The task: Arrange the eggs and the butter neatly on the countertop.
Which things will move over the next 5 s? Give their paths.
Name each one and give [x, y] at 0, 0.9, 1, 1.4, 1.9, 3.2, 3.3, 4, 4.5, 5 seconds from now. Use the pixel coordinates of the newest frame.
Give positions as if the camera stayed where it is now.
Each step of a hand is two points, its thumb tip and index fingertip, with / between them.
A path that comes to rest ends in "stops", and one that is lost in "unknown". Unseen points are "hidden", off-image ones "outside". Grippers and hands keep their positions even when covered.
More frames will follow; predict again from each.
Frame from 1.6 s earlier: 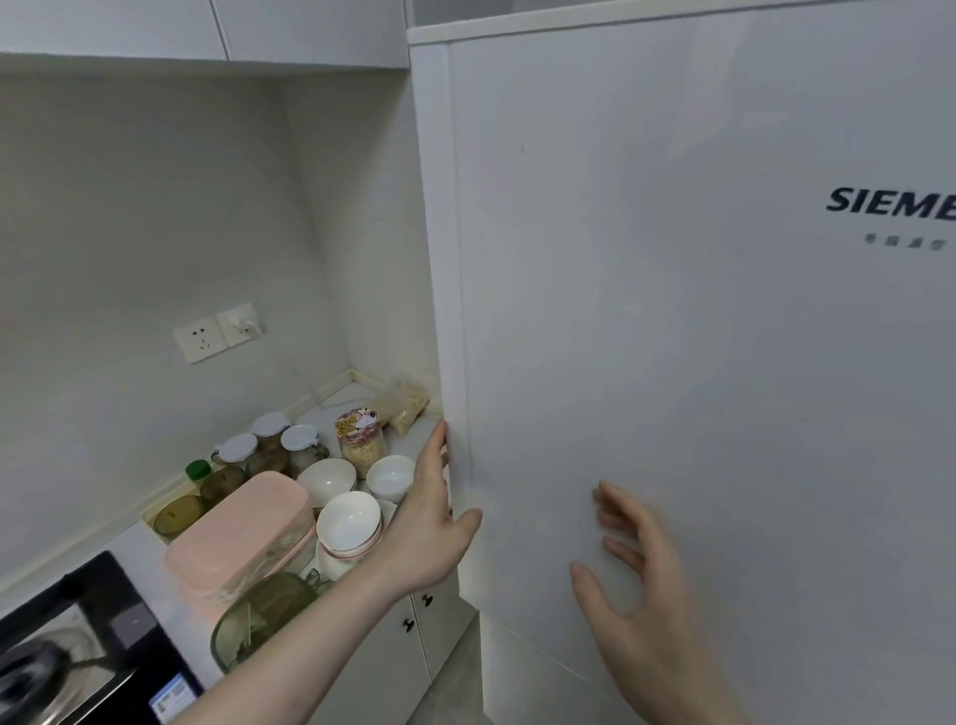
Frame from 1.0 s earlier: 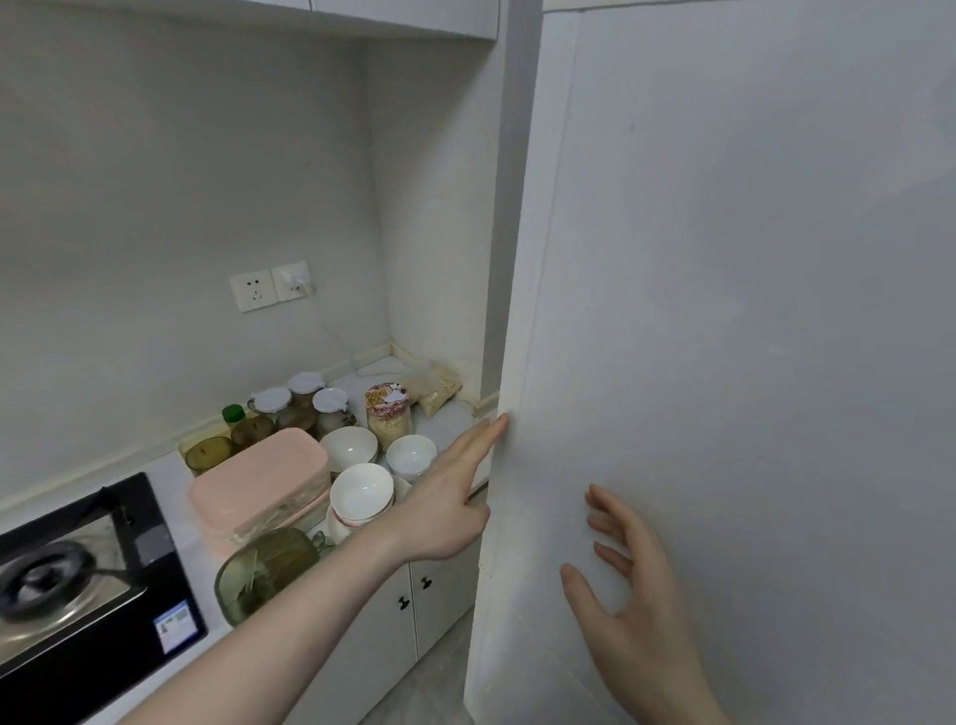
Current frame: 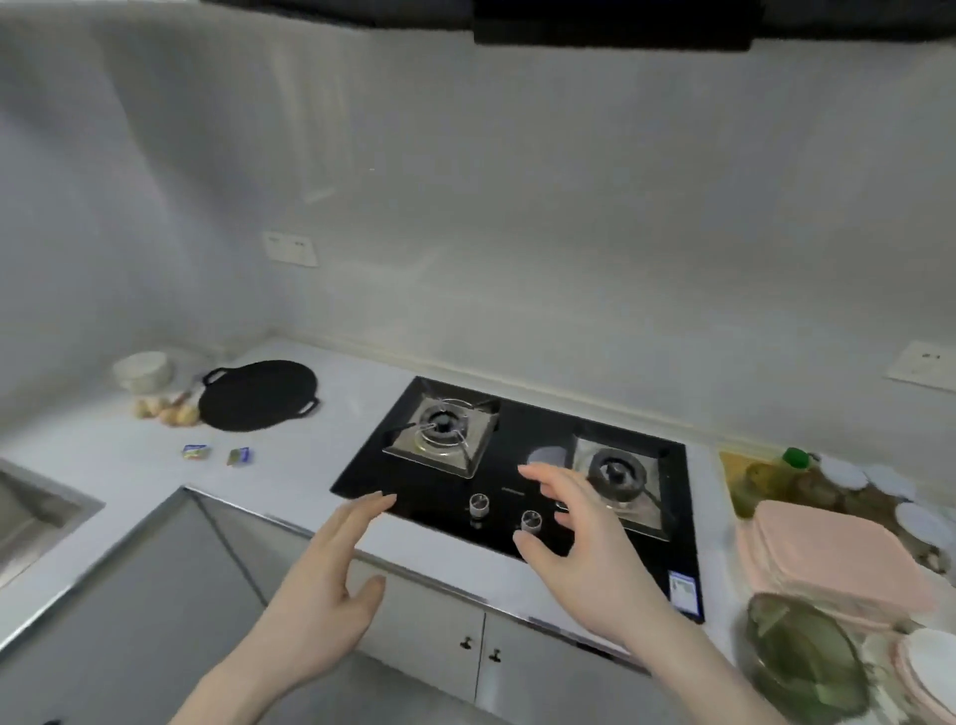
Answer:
brown egg: [169, 416] [169, 416] [169, 416] [169, 416] [169, 416] [155, 423] [154, 423] [286, 357] [326, 368] [348, 368]
brown egg: [187, 416] [187, 416] [187, 416] [187, 416] [187, 416] [178, 433] [181, 434] [326, 364] [361, 375] [371, 369]
left hand: [376, 578]/[398, 496] [137, 477]/[154, 427] [126, 460]/[143, 415] [118, 442]/[134, 409] [144, 433]/[161, 417] [152, 425]/[161, 414] [150, 423]/[163, 412] [281, 356]/[290, 346] [322, 367]/[326, 358] [342, 368]/[348, 358]
right hand: [521, 531]/[519, 469] [260, 428]/[253, 397] [246, 421]/[239, 393] [224, 407]/[220, 384] [212, 423]/[216, 409] [179, 434]/[178, 420] [184, 432]/[182, 418] [312, 359]/[324, 357] [350, 370]/[359, 369] [361, 363]/[367, 367]

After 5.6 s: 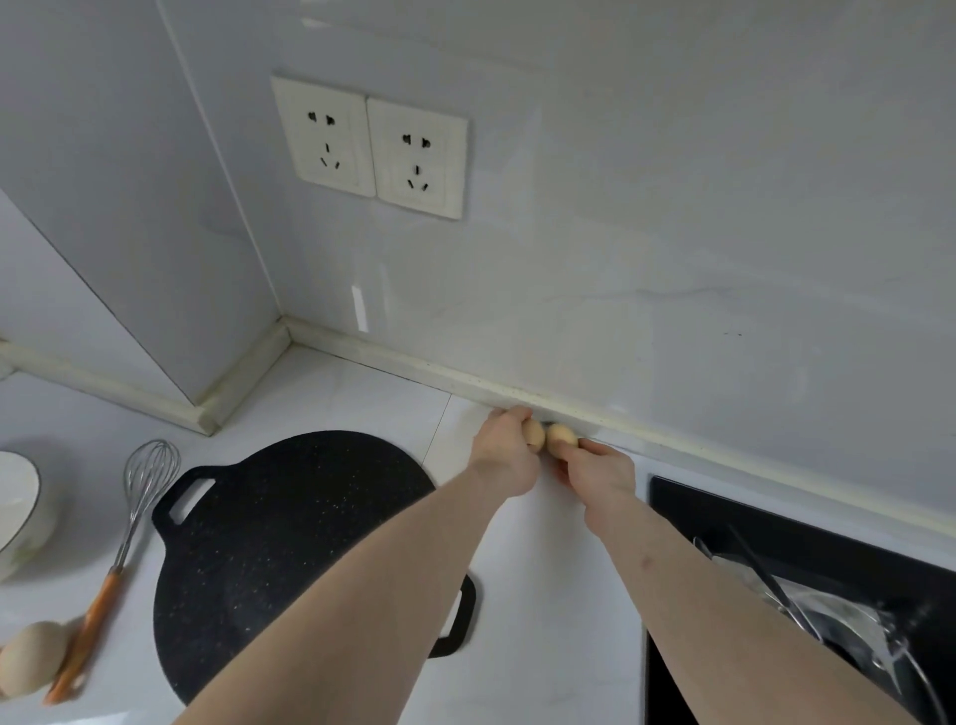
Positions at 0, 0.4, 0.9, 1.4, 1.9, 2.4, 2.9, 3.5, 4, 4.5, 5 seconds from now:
light brown egg: outside outside outside outside outside outside outside [403, 522] [481, 465] [503, 437] [513, 429]
pale beige egg: [31, 658] [31, 658] [31, 658] [31, 658] [31, 658] [17, 669] [100, 662] [536, 556] [599, 510] [601, 477] [605, 452]
left hand: [527, 447]/[525, 410] [520, 454]/[517, 410] [498, 471]/[503, 423] [248, 652]/[284, 586] outside outside outside [418, 529]/[398, 515] [492, 469]/[473, 476] [516, 440]/[498, 448] [513, 432]/[504, 420]
right hand: [549, 442]/[565, 441] [557, 446]/[571, 445] [565, 487]/[578, 466] [398, 608]/[406, 546] outside/[77, 665] outside [41, 713]/[77, 615] [513, 577]/[532, 528] [588, 526]/[601, 484] [597, 488]/[603, 450] [608, 461]/[611, 442]

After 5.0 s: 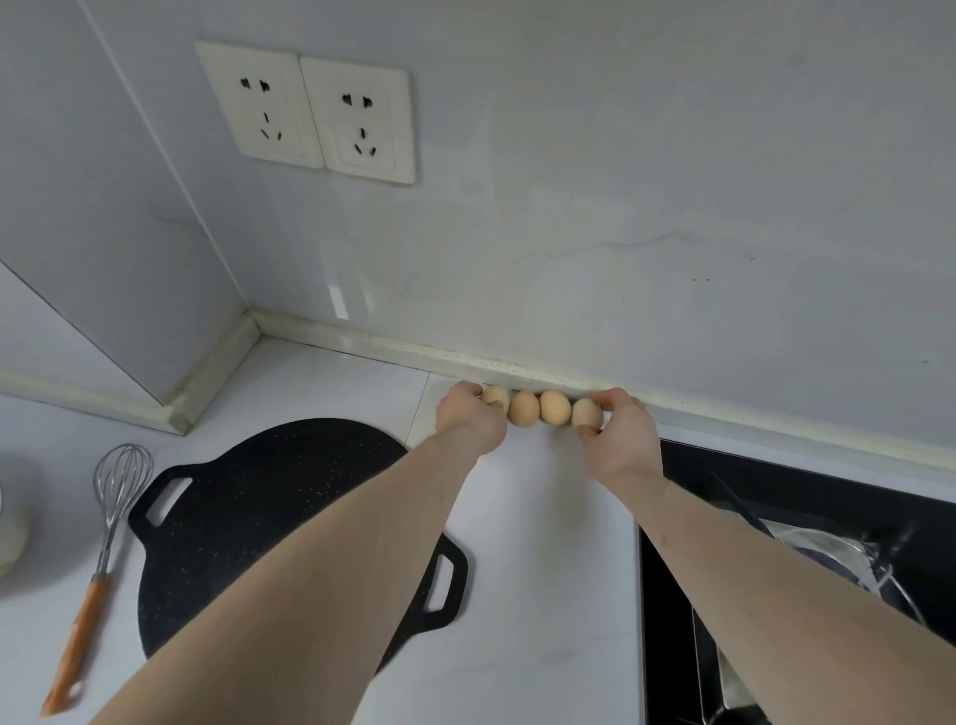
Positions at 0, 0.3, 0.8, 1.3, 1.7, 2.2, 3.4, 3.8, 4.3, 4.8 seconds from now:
small blue and gold butter packet: outside outside outside outside outside outside [498, 546] [505, 514] [521, 471] [524, 465]
small blue and gold butter packet: outside outside outside outside outside outside [569, 580] [573, 542] [583, 481] [583, 480]
left hand: [494, 403]/[484, 393] [493, 404]/[488, 390] [466, 426]/[460, 386] outside outside outside [495, 633]/[513, 570] [494, 627]/[506, 541] [518, 542]/[526, 492] [505, 555]/[514, 500]
right hand: [591, 423]/[592, 404] [593, 422]/[598, 398] [599, 449]/[604, 414] outside outside outside [605, 639]/[568, 561] [593, 625]/[567, 536] [613, 551]/[582, 479] [605, 564]/[585, 515]

